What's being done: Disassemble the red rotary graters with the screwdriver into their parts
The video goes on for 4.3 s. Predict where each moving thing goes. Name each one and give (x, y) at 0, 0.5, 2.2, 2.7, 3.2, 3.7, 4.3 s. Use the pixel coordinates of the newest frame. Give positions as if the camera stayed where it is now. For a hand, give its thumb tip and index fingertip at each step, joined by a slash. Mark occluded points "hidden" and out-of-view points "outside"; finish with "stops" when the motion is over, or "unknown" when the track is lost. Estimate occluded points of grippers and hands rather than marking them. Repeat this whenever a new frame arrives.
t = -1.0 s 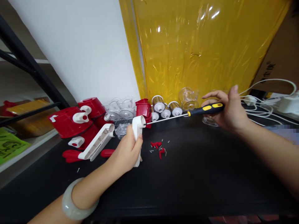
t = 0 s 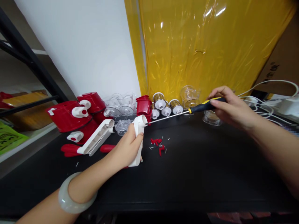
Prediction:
white crank handle with red grip: (139, 137) (140, 142) stops
right hand: (212, 99)/(210, 97) (207, 104)/(207, 101) (208, 110)/(206, 94) unknown

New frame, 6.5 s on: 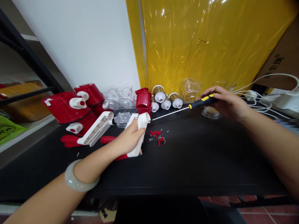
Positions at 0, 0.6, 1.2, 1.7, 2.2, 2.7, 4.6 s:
black and yellow screwdriver: (192, 106) (192, 107) (193, 104) (194, 104) (193, 105) hidden (199, 98)
white crank handle with red grip: (140, 136) (140, 135) (140, 134) (140, 136) (141, 136) (141, 136) (140, 129)
right hand: (211, 94)/(207, 95) (207, 92)/(205, 98) (209, 100)/(210, 93) (210, 99)/(210, 92) (205, 97)/(206, 95) unknown

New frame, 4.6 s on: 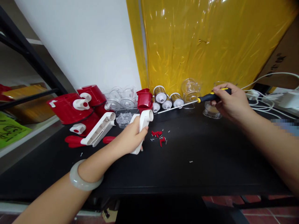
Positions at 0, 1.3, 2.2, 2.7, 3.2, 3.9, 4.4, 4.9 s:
black and yellow screwdriver: (200, 100) (212, 96) (209, 98) (208, 98) (202, 96) (197, 103) (194, 105) (198, 100)
white crank handle with red grip: (142, 131) hidden (125, 119) (134, 118) (137, 124) (141, 135) (138, 134) (139, 133)
right hand: (211, 89)/(216, 91) (240, 77)/(240, 82) unknown

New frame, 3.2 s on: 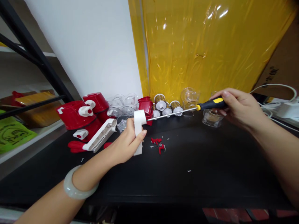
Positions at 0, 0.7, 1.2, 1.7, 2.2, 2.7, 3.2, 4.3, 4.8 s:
black and yellow screwdriver: (199, 107) (196, 112) (193, 114) (196, 110) (196, 110) (196, 111) (192, 118) (206, 121) (207, 117)
white crank handle with red grip: (138, 132) (141, 142) (139, 142) (139, 141) (137, 138) (136, 142) (135, 135) (124, 131) (126, 130)
left hand: (144, 131)/(140, 130) (149, 133)/(144, 134) (149, 131)/(144, 135) (148, 133)/(143, 133) (146, 133)/(141, 134) (146, 134)/(142, 141) (145, 131)/(140, 127) (141, 131)/(131, 121) (139, 132)/(133, 119)
right hand: (220, 94)/(212, 101) (212, 98)/(207, 108) (208, 100)/(206, 113) (210, 96)/(208, 104) (212, 97)/(213, 110) (213, 101)/(211, 105) (202, 105)/(198, 119) (238, 110)/(231, 111) (239, 103)/(234, 101)

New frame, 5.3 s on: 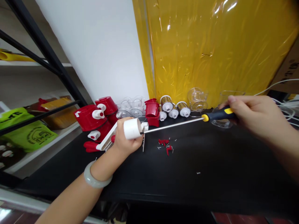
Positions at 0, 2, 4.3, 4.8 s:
white crank handle with red grip: (133, 130) (139, 125) (128, 132) (133, 127)
left hand: (142, 131)/(133, 121) (143, 129)/(140, 121) (146, 129)/(137, 125) unknown
right hand: (223, 99)/(221, 114) (222, 110)/(227, 119) unknown

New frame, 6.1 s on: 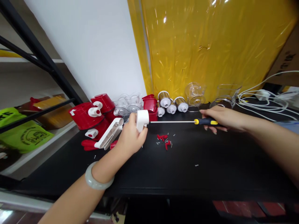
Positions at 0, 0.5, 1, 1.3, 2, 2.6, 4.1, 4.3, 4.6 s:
black and yellow screwdriver: (197, 121) (196, 116) (196, 110) (196, 113) (201, 106) (193, 108) (196, 105) stops
white crank handle with red grip: (141, 123) (138, 123) (138, 124) (137, 125) (143, 135) (140, 133) stops
left hand: (143, 127)/(141, 122) (141, 125)/(140, 119) (143, 128)/(144, 120) (142, 128)/(144, 118) (150, 132)/(148, 127) (147, 129)/(144, 126) (149, 131)/(148, 128) (150, 131)/(147, 129) (148, 130)/(146, 127)

